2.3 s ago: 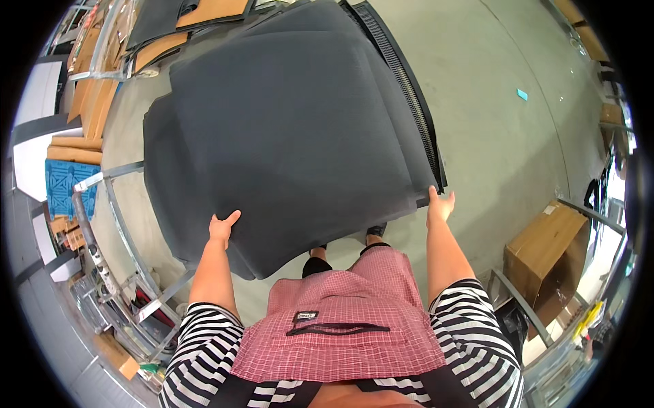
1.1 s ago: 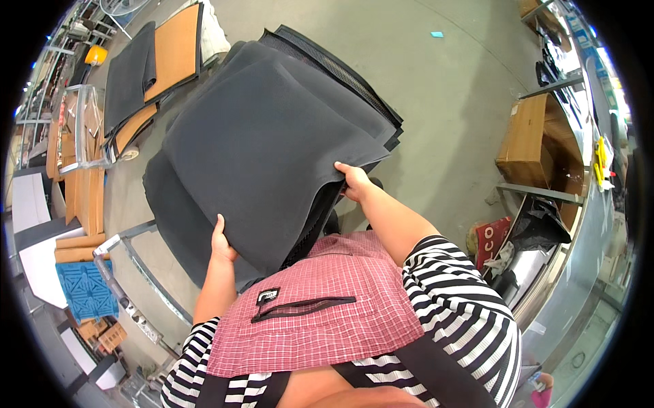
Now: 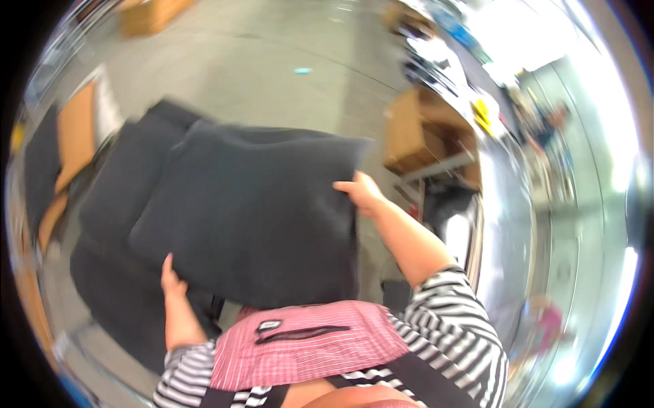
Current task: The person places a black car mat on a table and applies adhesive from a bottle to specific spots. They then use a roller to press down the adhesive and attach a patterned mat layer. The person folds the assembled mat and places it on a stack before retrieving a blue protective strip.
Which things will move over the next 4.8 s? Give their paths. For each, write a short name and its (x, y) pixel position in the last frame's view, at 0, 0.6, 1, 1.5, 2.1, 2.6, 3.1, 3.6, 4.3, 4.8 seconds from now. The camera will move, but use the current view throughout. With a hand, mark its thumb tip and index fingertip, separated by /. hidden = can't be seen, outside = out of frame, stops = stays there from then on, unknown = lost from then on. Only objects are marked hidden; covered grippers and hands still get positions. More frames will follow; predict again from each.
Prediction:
stack of black car mats: (261, 214) (451, 178) (527, 222) (486, 224) (493, 208) (507, 197) (498, 199) stops
left hand: (169, 254)/(177, 250) (233, 173)/(244, 162) (438, 259)/(451, 251) (442, 203)/(442, 204) (466, 142)/(456, 136) (476, 151)/(475, 151) (464, 146)/(463, 145) (464, 144)/(463, 144) (465, 143)/(468, 144) (465, 146)/(469, 146)
right hand: (335, 184)/(339, 179) (511, 229)/(512, 216) (546, 232)/(550, 224) (486, 277)/(481, 283) (477, 277)/(488, 283) (490, 171)/(498, 170) (477, 168)/(476, 166) (477, 157)/(476, 154) stops

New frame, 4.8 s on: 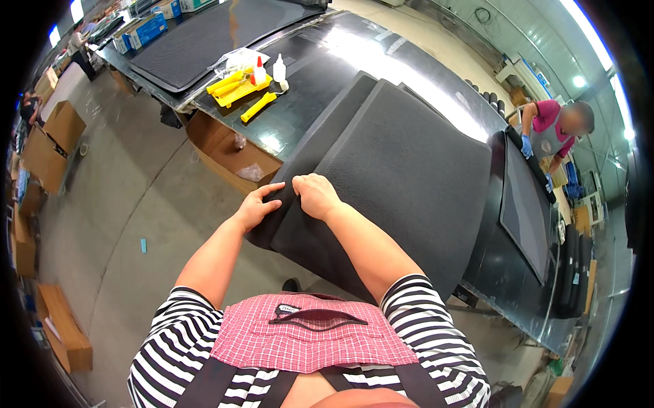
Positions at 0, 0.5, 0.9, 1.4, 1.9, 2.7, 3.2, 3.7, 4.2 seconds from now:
stack of black car mats: (383, 184) (389, 189) (392, 192) (393, 193) (423, 211) (421, 216) (414, 214) (440, 212) (419, 213)
left hand: (281, 204)/(285, 185) (272, 207)/(267, 172) (281, 194)/(279, 186) (317, 182)/(310, 171) (430, 179)/(424, 167) (404, 208)/(398, 169) (358, 210)/(345, 183) (408, 199)/(407, 159) (389, 199)/(401, 167)
right hand: (302, 191)/(301, 193) (301, 200)/(292, 197) (451, 251)/(471, 245) (448, 263)/(468, 265) (477, 257)/(489, 251) (443, 254)/(456, 239) (446, 258)/(461, 245) (454, 255)/(471, 245) (454, 260)/(469, 247)

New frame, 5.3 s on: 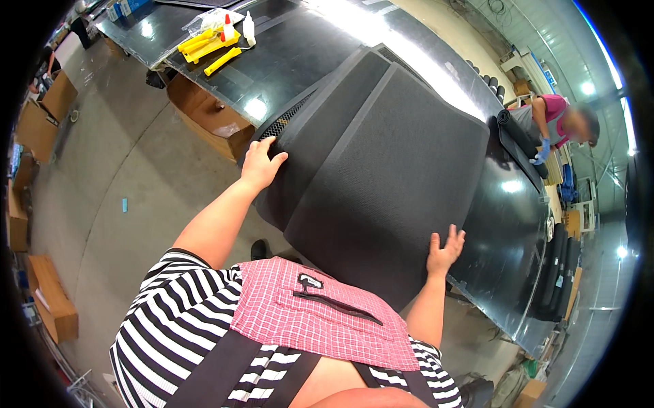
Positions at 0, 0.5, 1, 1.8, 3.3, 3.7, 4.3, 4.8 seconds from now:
stack of black car mats: (373, 173) (391, 175) (387, 169) (385, 167) (378, 161) (374, 165) (377, 108) (372, 92)
left hand: (288, 156)/(271, 138) (369, 118)/(361, 98) (316, 115)/(298, 106) (366, 147)/(350, 150) (276, 147)/(257, 133) (277, 143)/(274, 138) (299, 70)/(286, 62) (286, 85)/(289, 65)
right hand: (433, 236)/(455, 227) (446, 241)/(450, 245) (442, 234)/(453, 240) (444, 234)/(452, 238) (437, 231)/(459, 228) (441, 233)/(441, 232) (453, 155)/(457, 160) (435, 176)/(451, 190)

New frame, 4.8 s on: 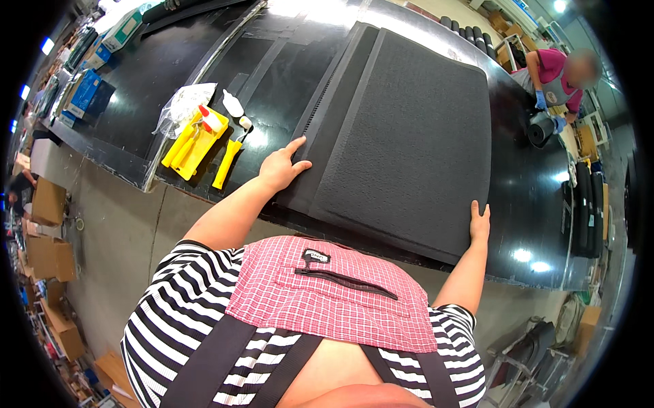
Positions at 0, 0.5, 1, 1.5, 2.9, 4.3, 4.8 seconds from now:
stack of black car mats: (399, 138) (390, 147) (392, 146) (389, 152) (393, 135) stops
white glue bottle with white nozzle: (232, 104) (232, 104) (232, 104) (232, 104) (278, 108) (329, 167) (356, 161)
small white label: hidden hidden hidden hidden hidden (184, 128) (169, 141)
left hand: (308, 166)/(299, 137) (296, 170)/(285, 147) (292, 182)/(280, 161) (293, 178)/(284, 158) (192, 130)/(193, 129) (183, 133)/(177, 129) (171, 145)/(165, 137)
right hand: (475, 199)/(489, 202) (475, 215)/(475, 214) (472, 220)/(473, 220) (473, 221)/(480, 218) (294, 110)/(300, 101) (343, 169)/(349, 162) (375, 170)/(371, 167)

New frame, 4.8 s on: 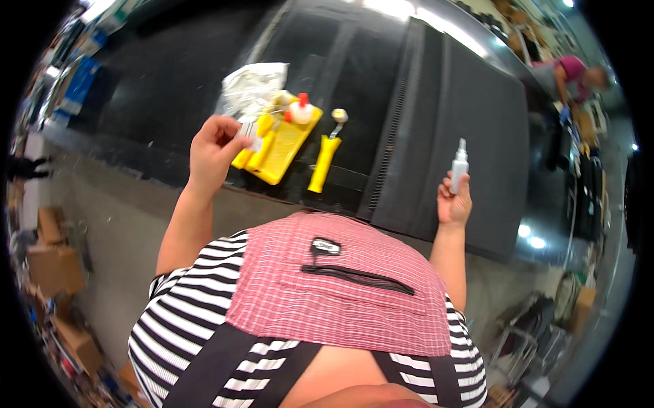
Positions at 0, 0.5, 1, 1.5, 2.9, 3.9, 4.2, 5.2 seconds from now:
white glue bottle with white nozzle: (460, 169) (478, 141) (452, 100) (451, 99) (445, 90) (456, 99) (453, 97) (451, 102)
small white label: (250, 136) (396, 198) (402, 197) stops
left hand: (254, 142)/(244, 131) (395, 200)/(395, 190) (401, 196)/(399, 191) (398, 203)/(400, 199) stops
right hand: (467, 175)/(458, 169) (480, 133)/(472, 133) (438, 94)/(441, 95) (441, 93)/(438, 97) (436, 87)/(434, 91) (448, 95)/(444, 96) (445, 93)/(442, 96) (443, 98)/(438, 101)

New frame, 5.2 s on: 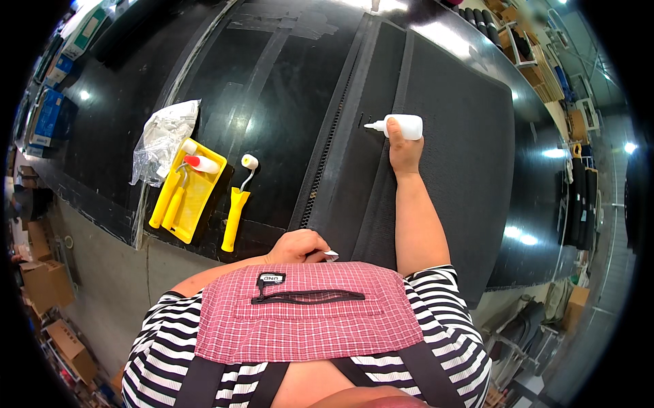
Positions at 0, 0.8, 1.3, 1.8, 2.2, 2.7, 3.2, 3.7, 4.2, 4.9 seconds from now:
white glue bottle with white nozzle: (400, 126) (406, 118) (397, 113) (394, 117) (397, 119) (434, 128) (435, 128) (432, 125) (432, 135) (441, 132)
right hand: (391, 119)/(388, 122) (398, 111)/(395, 112) (387, 107)/(388, 112) (384, 112)/(384, 115) (387, 113)/(387, 115) (430, 120)/(427, 121) (430, 121)/(426, 122) (427, 118)/(423, 119) (425, 128)/(422, 128) (436, 124)/(432, 125)

